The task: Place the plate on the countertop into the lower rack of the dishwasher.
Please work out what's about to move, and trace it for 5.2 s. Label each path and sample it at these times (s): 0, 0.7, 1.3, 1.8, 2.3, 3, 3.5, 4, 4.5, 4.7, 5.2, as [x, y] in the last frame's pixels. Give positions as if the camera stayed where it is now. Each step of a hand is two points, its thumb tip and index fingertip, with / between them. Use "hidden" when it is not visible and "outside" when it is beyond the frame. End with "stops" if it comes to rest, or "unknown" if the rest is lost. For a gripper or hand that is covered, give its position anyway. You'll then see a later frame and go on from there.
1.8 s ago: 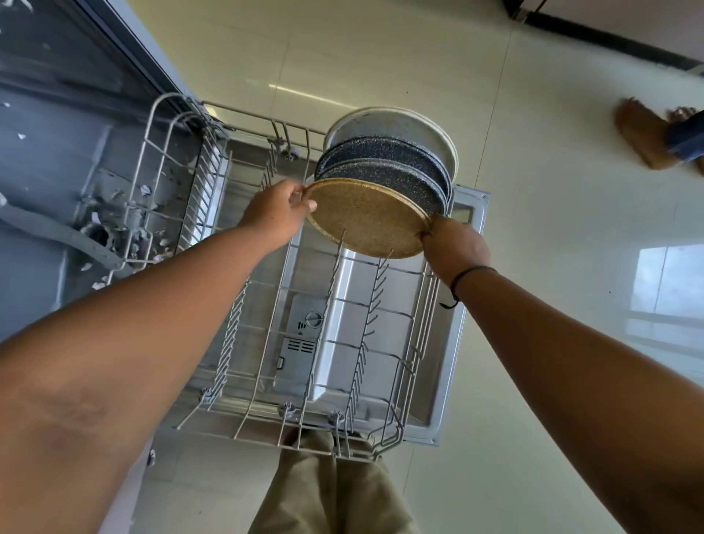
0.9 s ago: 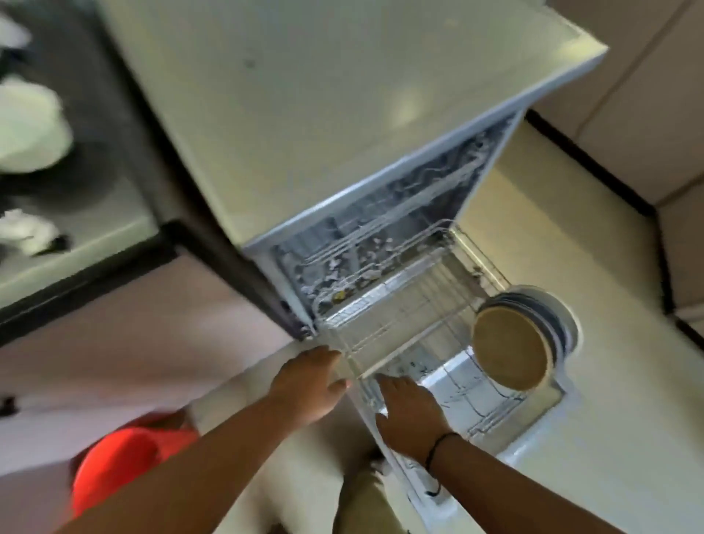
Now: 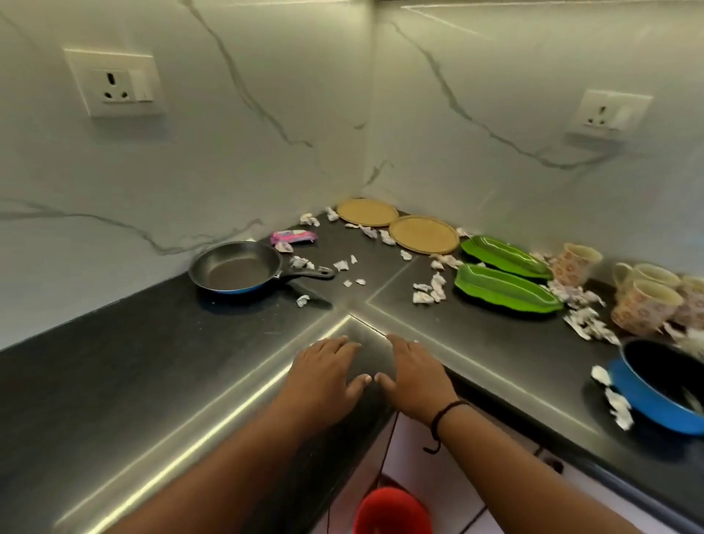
tan speckled round plate: [424, 235] [424, 235] [423, 238] [424, 229] [477, 222] outside hidden hidden outside outside outside
left hand: [371, 373]/[363, 335] [420, 237]/[408, 226] [399, 225]/[389, 220] [397, 208]/[399, 208] [441, 192]/[445, 194] outside unknown
right hand: [375, 373]/[387, 331] [443, 245]/[451, 234] [448, 239]/[460, 236] [451, 231]/[460, 231] [518, 240]/[520, 243] outside unknown

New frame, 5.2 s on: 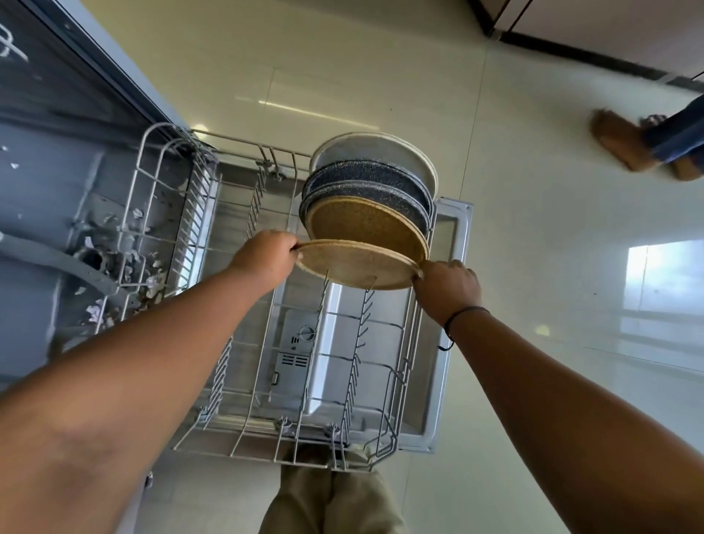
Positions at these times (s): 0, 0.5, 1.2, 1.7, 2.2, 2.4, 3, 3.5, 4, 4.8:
left hand: [297, 251]/[294, 254] [300, 305]/[283, 273] unknown
right hand: [417, 269]/[420, 275] [424, 298]/[423, 273] outside unknown

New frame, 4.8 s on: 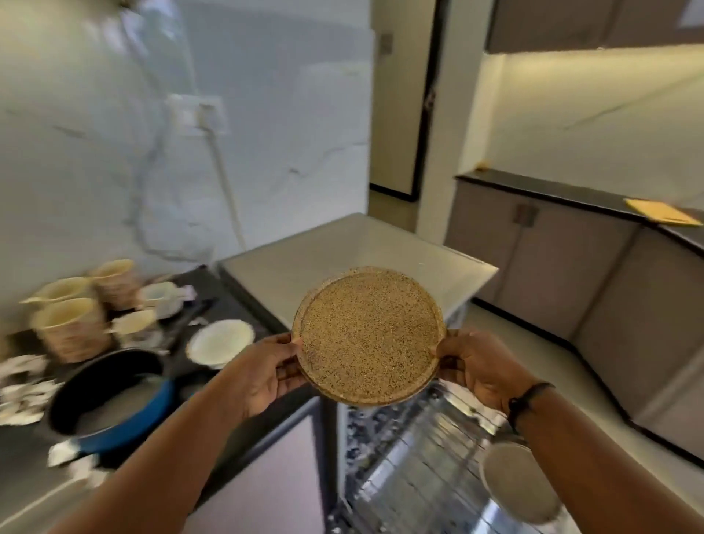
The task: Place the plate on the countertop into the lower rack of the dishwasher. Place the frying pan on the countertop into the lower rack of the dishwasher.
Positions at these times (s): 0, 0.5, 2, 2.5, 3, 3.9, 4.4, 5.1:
tan speckled round plate: [368, 336] [554, 384] [520, 491] stops
left hand: [301, 347]/[309, 339] [496, 366]/[496, 359] [493, 459]/[490, 456] [472, 471]/[465, 460] [357, 499]/[344, 483] unknown
right hand: [433, 354]/[426, 349] [622, 421]/[626, 420] [563, 512]/[564, 516] [543, 503]/[545, 492] outside/[412, 511] outside unknown

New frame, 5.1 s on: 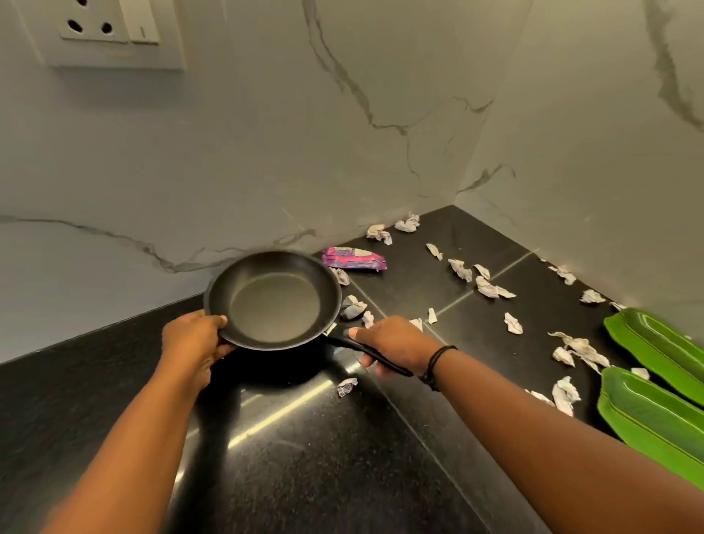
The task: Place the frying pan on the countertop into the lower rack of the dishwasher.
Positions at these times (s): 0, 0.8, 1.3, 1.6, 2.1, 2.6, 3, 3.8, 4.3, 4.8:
blue frying pan with black handle: [274, 301] hidden hidden hidden hidden outside outside outside outside outside

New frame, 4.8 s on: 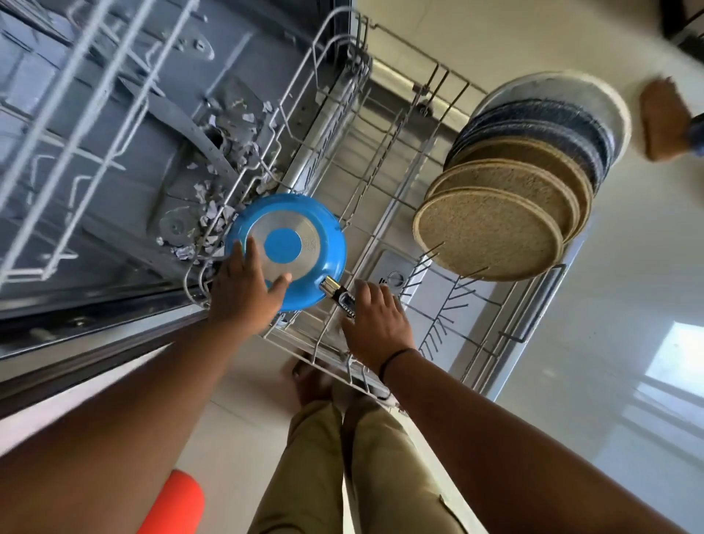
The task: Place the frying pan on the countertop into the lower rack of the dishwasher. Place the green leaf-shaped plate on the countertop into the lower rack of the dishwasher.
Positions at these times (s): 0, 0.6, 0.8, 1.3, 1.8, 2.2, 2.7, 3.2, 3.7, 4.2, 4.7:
right hand: [340, 314]/[356, 281] outside/[229, 422] unknown

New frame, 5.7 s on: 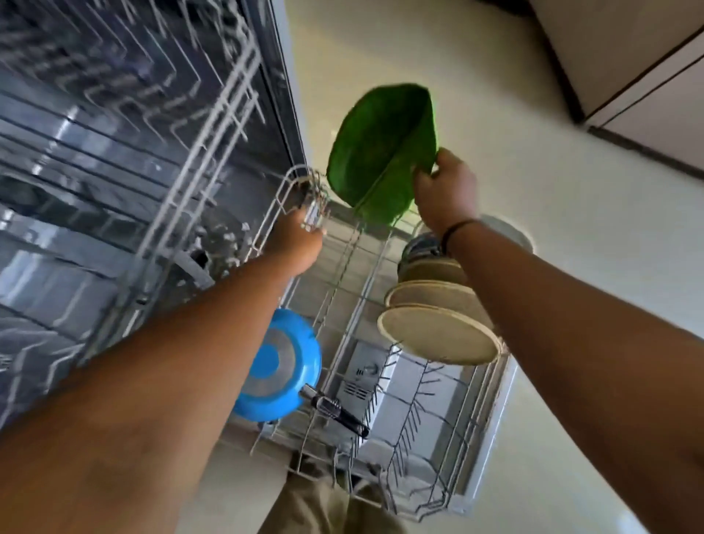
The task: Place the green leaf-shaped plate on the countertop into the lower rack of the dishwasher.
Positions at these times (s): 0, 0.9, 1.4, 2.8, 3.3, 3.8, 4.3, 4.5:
green leaf-shaped plate: [382, 152] [349, 176] [344, 187] hidden hidden hidden hidden hidden
left hand: [325, 230]/[312, 221] [322, 283]/[303, 261] [323, 278]/[303, 254] unknown
right hand: [417, 170]/[417, 168] [383, 188]/[378, 178] [376, 192]/[369, 180] unknown

